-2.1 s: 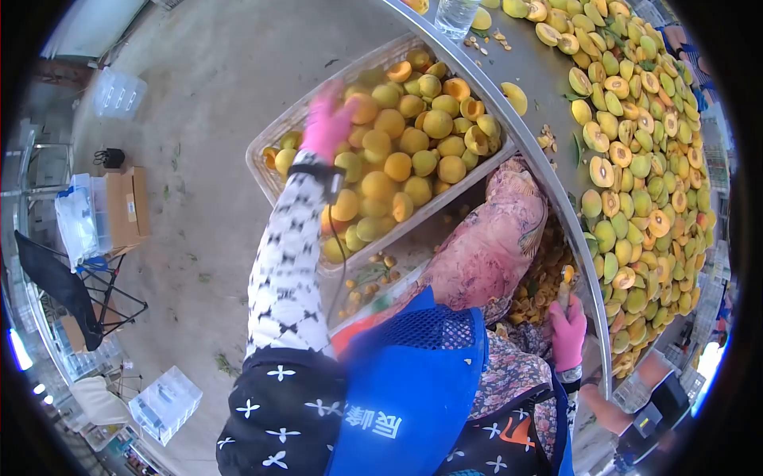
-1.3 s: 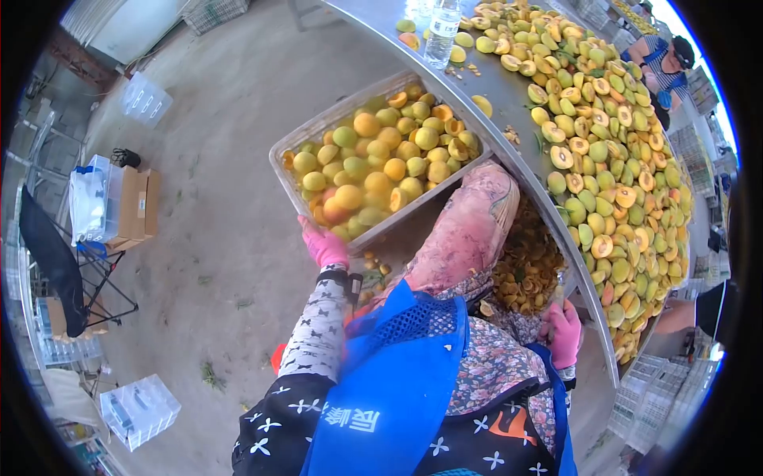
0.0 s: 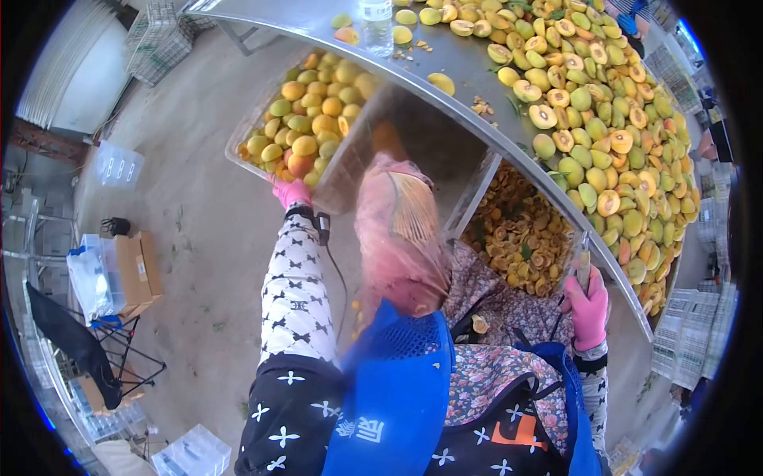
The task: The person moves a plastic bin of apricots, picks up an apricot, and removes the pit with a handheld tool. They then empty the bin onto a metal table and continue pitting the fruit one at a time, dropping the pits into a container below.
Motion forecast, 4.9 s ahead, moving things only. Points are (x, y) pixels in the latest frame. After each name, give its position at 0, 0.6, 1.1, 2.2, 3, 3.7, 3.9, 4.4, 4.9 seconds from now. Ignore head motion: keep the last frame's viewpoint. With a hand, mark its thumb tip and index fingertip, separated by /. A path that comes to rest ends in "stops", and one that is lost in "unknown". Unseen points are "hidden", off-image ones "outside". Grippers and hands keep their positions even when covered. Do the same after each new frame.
plastic bin full of apricot halves: (308, 119) (294, 102) (299, 109) (290, 130) stops
handheld pitting tool: (583, 262) (582, 235) (552, 181) (571, 167) (611, 319) (566, 248) (547, 223) (488, 161) (486, 148)
plastic bin of apricot pits: (516, 228) (516, 228) (516, 228) (516, 228) (516, 228) (463, 261) (508, 280) (480, 206) (480, 206)
left hand: (299, 177)/(270, 172) (313, 153)/(291, 172) (316, 158)/(289, 157) (305, 186)/(301, 188) (554, 202)/(538, 170) (498, 286)/(495, 279) (496, 273)/(495, 264) (308, 286)/(302, 278) (211, 303)/(220, 300)
right hand: (574, 277)/(576, 262) (571, 251)/(577, 234) (542, 193)/(551, 177) (562, 180)/(565, 162) (612, 329)/(611, 323) (521, 303)/(520, 297) (524, 282)/(526, 274) (488, 162)/(492, 154) (488, 160)/(493, 142)

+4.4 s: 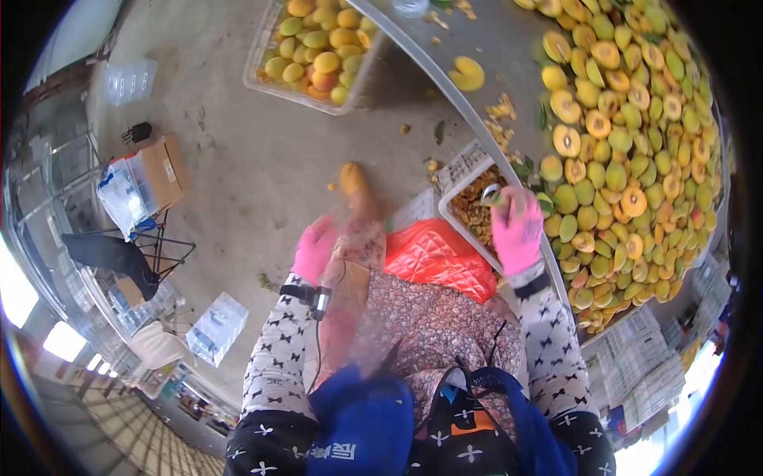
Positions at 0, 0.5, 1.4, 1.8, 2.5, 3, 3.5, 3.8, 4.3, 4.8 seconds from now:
plastic bin full of apricot halves: (316, 50) (316, 50) (335, 27) (342, 30) (287, 28) (249, 39) (236, 65) (230, 73) stops
handheld pitting tool: (496, 200) (512, 160) (298, 97) (295, 94) (237, 71) (201, 75) (193, 113) (189, 137) (231, 40) (195, 65)
left hand: (331, 231)/(327, 219) (254, 239)/(259, 231) (193, 194)/(201, 187) (150, 176)/(159, 172) (148, 134)/(157, 131) (176, 45)/(184, 38) (185, 101)/(188, 94) (176, 117)/(180, 113) (151, 125)/(155, 121) (147, 123)/(151, 119)
right hand: (495, 201)/(504, 194) (507, 175)/(520, 157) (297, 107)/(303, 96) (292, 102)/(302, 96) (229, 87)/(239, 85) (198, 81)/(204, 80) (191, 133)/(198, 129) (186, 142)/(194, 136) (223, 44)/(234, 44) (189, 71)/(199, 69)

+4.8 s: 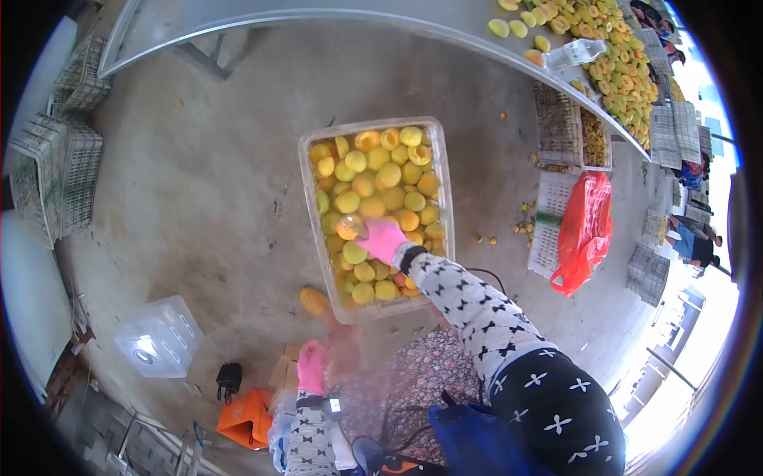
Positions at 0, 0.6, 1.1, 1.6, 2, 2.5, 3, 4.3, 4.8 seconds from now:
handheld pitting tool: (356, 228) (488, 346) (463, 355) (495, 422) (464, 450) (519, 446) (587, 405) hidden (695, 196)
left hand: (319, 348)/(316, 341) (250, 369)/(247, 356) (225, 401)/(224, 399) (181, 272)/(190, 282) (195, 220)/(194, 212) (550, 364)/(546, 352) (586, 273)/(583, 271) (675, 184)/(672, 182) (679, 166)/(678, 162)
right hand: (357, 239)/(364, 230) (481, 364)/(488, 350) (458, 376)/(467, 359) (483, 437)/(488, 427) (457, 457)/(452, 460) (516, 450)/(512, 447) (586, 408)/(581, 409) (674, 268)/(672, 268) (694, 197)/(694, 197)

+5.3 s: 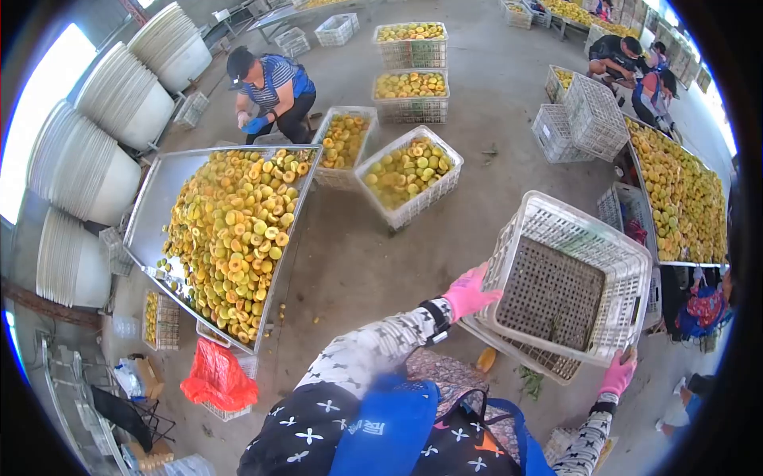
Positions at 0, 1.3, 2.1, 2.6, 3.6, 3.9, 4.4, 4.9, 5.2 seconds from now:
handheld pitting tool: (627, 353) hidden (186, 433) (144, 395) (202, 411) (212, 414) (209, 424) (193, 359) hidden
white slotted plastic crate: (565, 283) (408, 349) outside (145, 444) (176, 312) stops
left hand: (498, 294)/(481, 263) (297, 446)/(295, 440) outside outside (165, 344)/(168, 344) (170, 379)/(171, 378) (165, 357)/(168, 355) (187, 323)/(193, 322) (199, 321)/(202, 320)
right hand: (621, 350)/(634, 346) (574, 403)/(601, 378) (189, 439)/(190, 432) (146, 403)/(148, 398) (200, 410)/(203, 411) (208, 414)/(213, 415) (202, 425)/(209, 427) (190, 361)/(195, 360) (226, 344)/(230, 343)

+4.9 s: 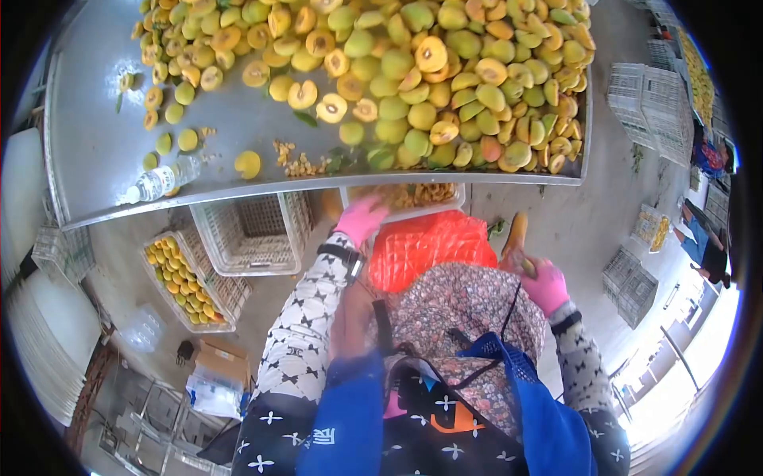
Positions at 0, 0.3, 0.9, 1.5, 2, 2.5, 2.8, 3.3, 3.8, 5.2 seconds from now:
handheld pitting tool: (526, 265) hidden hidden hidden hidden (445, 194) (448, 198) (460, 221) (482, 163) (564, 30)
plastic bin of apricot pits: (405, 196) (413, 201) (404, 177) (414, 193) stops
left hand: (387, 211)/(380, 199) (368, 191)/(361, 186) (391, 171)/(383, 153) (388, 181)/(370, 155) (382, 151)/(382, 146) (421, 169)/(422, 161) (409, 145)/(405, 138) (430, 221)/(429, 205) (293, 134)/(281, 111) (512, 62)/(517, 27)
right hand: (522, 275)/(525, 263) (466, 197)/(469, 189) (455, 185)/(462, 177) (417, 173)/(418, 151) (407, 146)/(405, 135) (447, 202)/(444, 179) (450, 205)/(448, 182) (461, 235)/(461, 216) (477, 175)/(482, 153) (550, 45)/(546, 23)

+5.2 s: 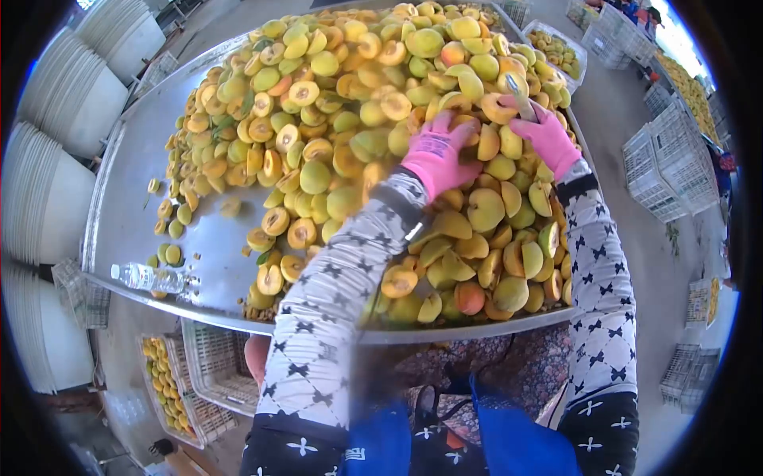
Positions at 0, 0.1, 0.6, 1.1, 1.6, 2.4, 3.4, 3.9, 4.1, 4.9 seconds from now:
handheld pitting tool: (520, 99) (485, 112) (390, 186) (457, 324) (379, 387) (382, 421) (390, 414) (395, 387) (396, 395) (399, 380)
white slotted plastic crate: (221, 363) (221, 363) (221, 363) (221, 363) (221, 363) (221, 363) (221, 363) (221, 363) (221, 363) (238, 366)
yellow apricot half: hidden hidden hidden (346, 277) (351, 374) (370, 409) (376, 390) (386, 365) (381, 362) (247, 361)
left hand: (474, 168)/(467, 121) (447, 184)/(442, 146) (327, 245)/(324, 226) (342, 285)/(347, 261) (327, 389)/(341, 356) (359, 424)/(364, 407) (368, 378)/(391, 392) (371, 345)/(392, 357) (366, 341)/(386, 354) (270, 406)/(261, 394)
right hand: (512, 126)/(500, 103) (490, 138)/(481, 117) (405, 216)/(398, 183) (438, 349)/(453, 310) (386, 402)/(390, 382) (383, 435)/(385, 423) (392, 439)/(396, 435) (398, 409)/(400, 404) (400, 411)/(402, 402) (397, 396)/(407, 385)

